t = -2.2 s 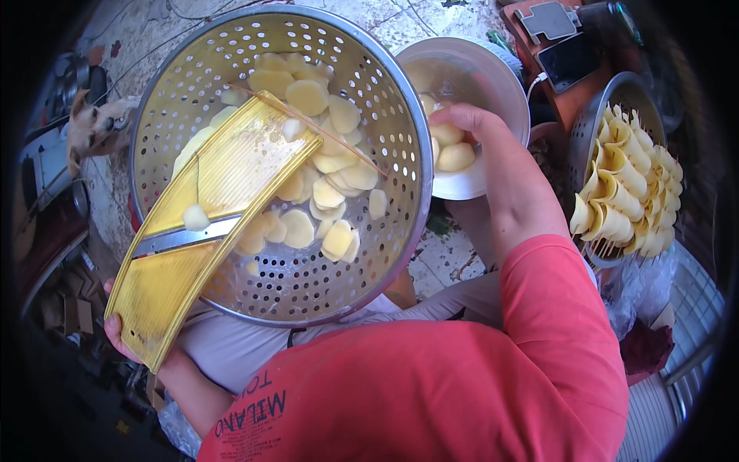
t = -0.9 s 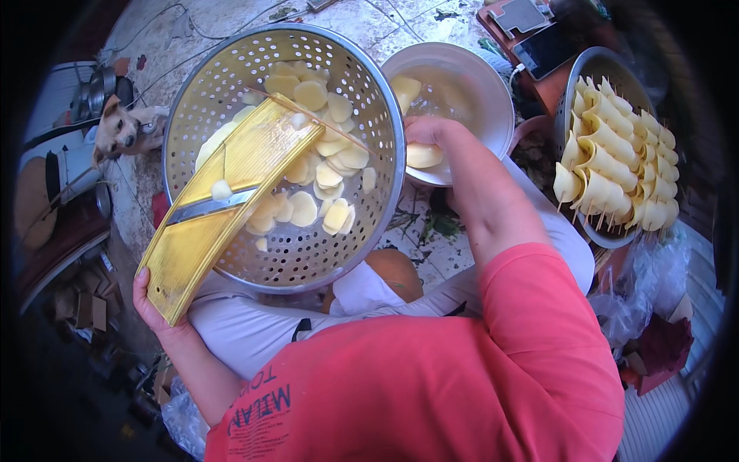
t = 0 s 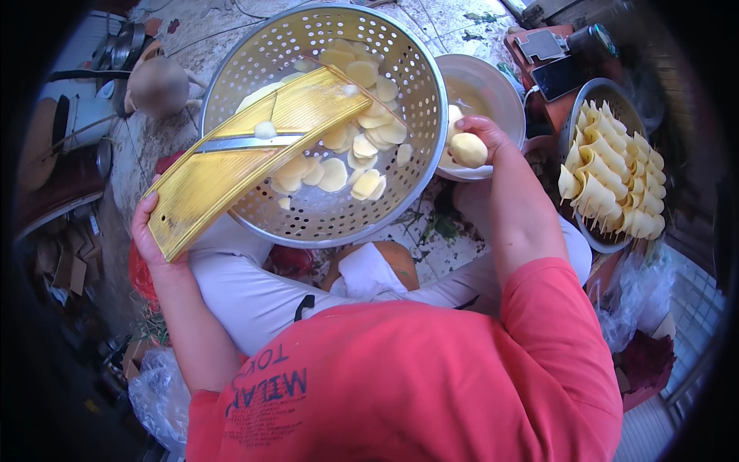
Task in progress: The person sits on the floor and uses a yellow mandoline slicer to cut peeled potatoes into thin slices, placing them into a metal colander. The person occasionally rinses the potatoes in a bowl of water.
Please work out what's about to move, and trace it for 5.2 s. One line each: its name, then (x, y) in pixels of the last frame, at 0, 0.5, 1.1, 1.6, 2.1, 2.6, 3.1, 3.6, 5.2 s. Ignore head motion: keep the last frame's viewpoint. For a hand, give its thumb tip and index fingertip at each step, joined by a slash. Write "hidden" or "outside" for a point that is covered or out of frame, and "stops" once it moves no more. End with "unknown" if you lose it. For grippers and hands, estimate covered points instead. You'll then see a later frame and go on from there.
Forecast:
yellow mandoline slicer: (252, 148) (255, 142) (260, 148) (252, 168) (262, 182) (264, 182) (265, 182) (265, 180) (263, 131)
large peeled potato: hidden hidden hidden hidden hidden hidden hidden (437, 127) (531, 82)
oblong peeled potato: hidden hidden hidden hidden hidden hidden hidden (414, 109) (467, 71)
pair of peeled potatoes: (462, 139) (446, 88) (330, 172) stops
left hand: (150, 198)/(162, 174) (161, 185)/(169, 163) (158, 191)/(168, 165) (141, 215)/(152, 187) (140, 218)/(147, 189) (143, 215)/(150, 187) (143, 212)/(152, 185) (141, 212)/(152, 188) (164, 171)/(175, 149)
right hand: (457, 120)/(443, 123) (447, 69)/(415, 56) (461, 44)/(450, 42) (448, 129)/(455, 130) (429, 134)/(435, 132) (453, 119)/(452, 116) (458, 102)/(451, 101) (448, 94)/(431, 98) (574, 95)/(505, 43)

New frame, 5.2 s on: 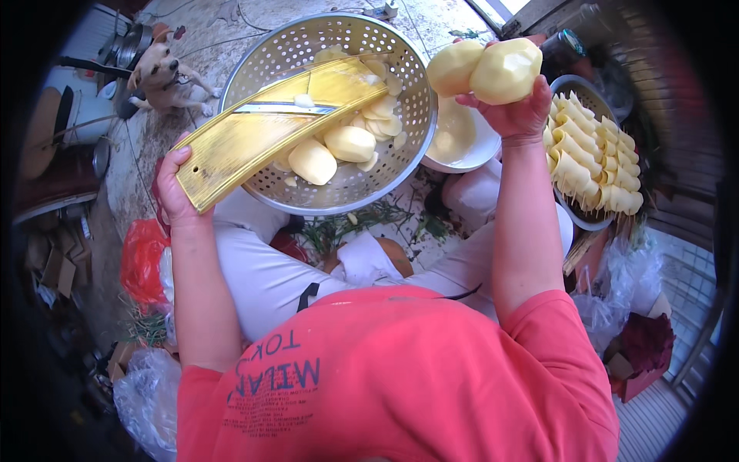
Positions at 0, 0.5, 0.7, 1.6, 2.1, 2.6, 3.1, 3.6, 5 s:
yellow mandoline slicer: (275, 121) (280, 116) (276, 118) (252, 159) (261, 165) (260, 162) (263, 155) (273, 139) (266, 123)
large peeled potato: (506, 72) (310, 160) stops
oblong peeled potato: (455, 68) (370, 118) stops
long peeled potato: hidden hidden hidden hidden (432, 128) (418, 123) (430, 164) (445, 164) (359, 156)
rounded peeled potato: hidden hidden hidden hidden (441, 155) (437, 149) hidden hidden (365, 108)
small peeled potato: hidden hidden hidden hidden (414, 105) (421, 132) hidden hidden (378, 115)
left hand: (179, 148)/(190, 130) (183, 149)/(193, 131) (178, 152)/(186, 134) (139, 198)/(149, 171) (146, 193)/(156, 167) (144, 192)/(157, 165) (146, 187)/(160, 162) (159, 174)/(174, 150) (187, 149)/(194, 131)
right hand: (542, 81)/(485, 46) (397, 112)/(395, 107) (449, 70)/(445, 70) (438, 127)/(433, 134) (436, 111)/(424, 118) (424, 101)/(406, 112) (415, 108)/(394, 128) (408, 147)/(406, 152) (389, 120)/(383, 89)

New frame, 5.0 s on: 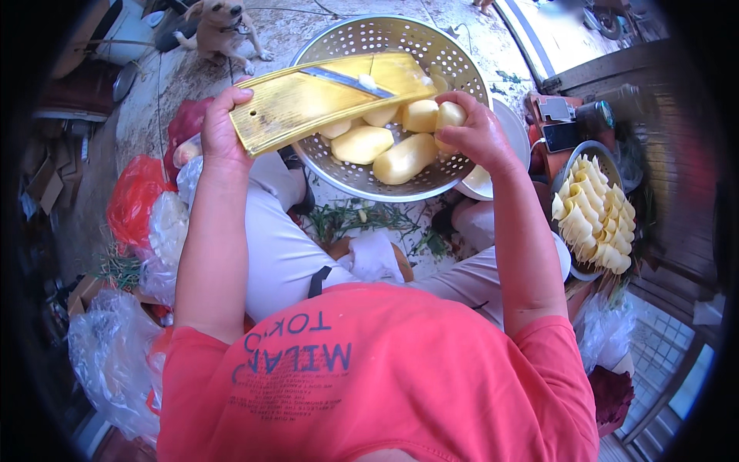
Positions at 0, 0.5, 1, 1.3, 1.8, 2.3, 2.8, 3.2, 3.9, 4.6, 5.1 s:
yellow mandoline slicer: (329, 96) (297, 95) (290, 92) (296, 98) (295, 108) (291, 107) (289, 109) stops
rounded peeled potato: (421, 115) (413, 109) (405, 103) (427, 92) (397, 76) (361, 83) (356, 81) (360, 83) (390, 72) (387, 74) (373, 78)
left hand: (244, 92)/(254, 77) (221, 89)/(234, 72) (217, 92)/(224, 77) (230, 96)/(235, 77) (248, 103)/(253, 85) (247, 98)/(252, 80) (249, 100)/(254, 83) stops
right hand: (441, 133)/(441, 104) (402, 118)/(387, 100) (405, 123)/(392, 90) (429, 109)/(434, 77) (404, 92)/(391, 59) (369, 106)/(354, 64) (370, 101)/(347, 63) (375, 104)/(355, 67) (391, 88)/(383, 58) (389, 94)/(377, 60) (377, 96)/(365, 61)

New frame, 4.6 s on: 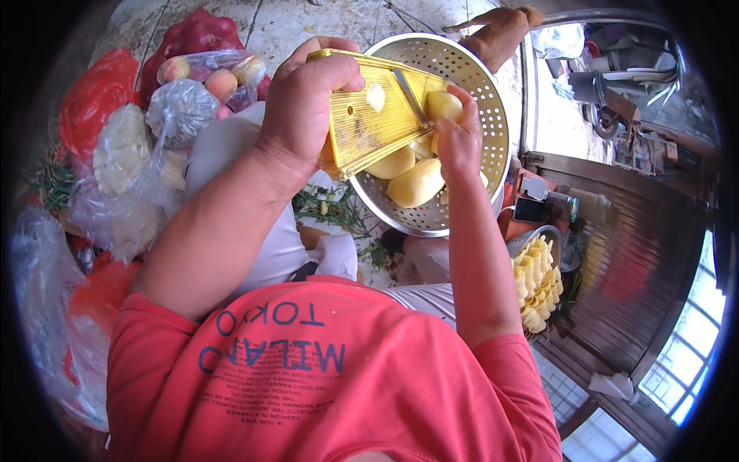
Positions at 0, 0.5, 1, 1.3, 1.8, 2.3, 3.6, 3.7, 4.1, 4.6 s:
yellow mandoline slicer: (376, 112) (373, 109) (367, 109) (379, 108) (369, 107) (363, 112) (362, 112) (372, 109) stops
rounded peeled potato: (443, 107) (433, 105) (413, 111) (441, 105) (422, 106) (397, 110) (404, 103) (430, 98) stops
right hand: (437, 126)/(442, 90) (429, 125)/(435, 87) (417, 132)/(422, 88) (437, 117)/(441, 87) (423, 103)/(424, 83) (406, 111)/(408, 79) (412, 102)/(414, 71) (430, 93)/(426, 74) (424, 94)/(430, 73) (433, 93)/(436, 74)

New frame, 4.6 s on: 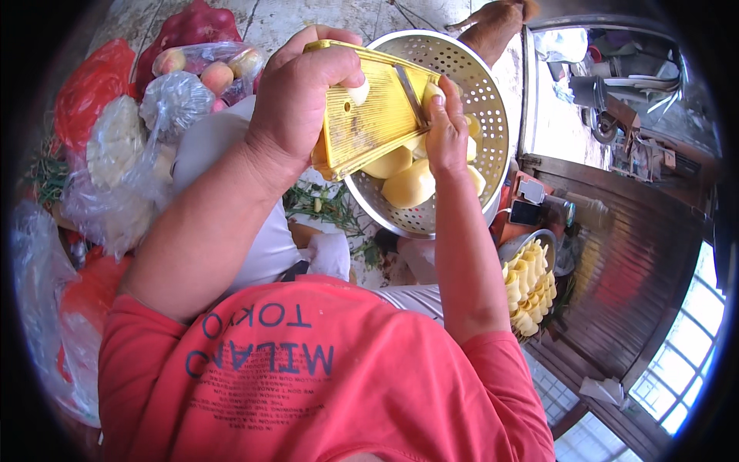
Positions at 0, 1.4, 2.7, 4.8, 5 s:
rounded peeled potato: (433, 98) (416, 99) (419, 102) (418, 104) (426, 100)
left hand: (349, 61)/(356, 45) (345, 63)/(353, 48) (340, 61)/(350, 46) (328, 61)/(340, 46) (338, 60)/(346, 53)
right hand: (433, 92)/(436, 73) (419, 103)/(428, 92) (424, 103)/(431, 101) (413, 101)/(414, 101) (423, 96)/(423, 97)

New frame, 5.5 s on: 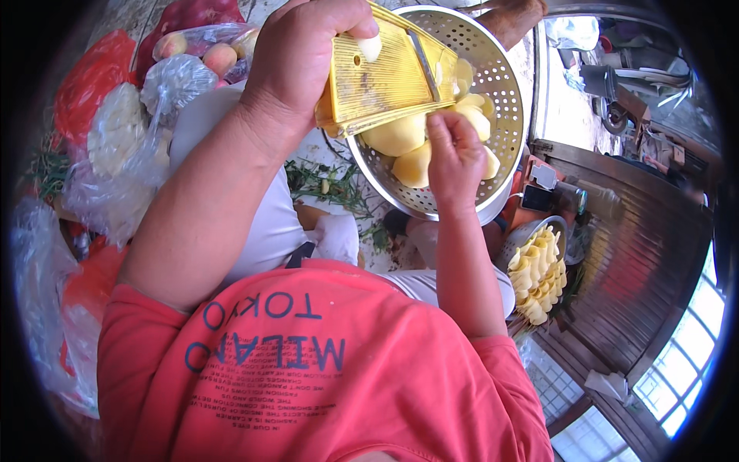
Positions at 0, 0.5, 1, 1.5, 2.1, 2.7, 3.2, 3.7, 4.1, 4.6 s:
large peeled potato: (395, 132) (384, 137) (454, 144) (462, 120) (458, 105) (451, 96) (447, 92) (463, 79) (466, 82) (463, 77)
left hand: (349, 20)/(359, 14) (363, 4)/outside (365, 3)/(390, 2) (364, 9)/outside (365, 14)/(381, 12) (368, 23)/(375, 8) (363, 35)/(371, 15) (370, 36)/(379, 19) stops
right hand: (426, 121)/(429, 116) (387, 152)/(395, 111) (453, 150)/(450, 109) (459, 112)/(461, 101) (439, 129)/(473, 82) (436, 124)/(455, 70) (440, 112)/(454, 65) (449, 94)/(462, 65) (448, 95)/(462, 69) (447, 91)/(459, 61)

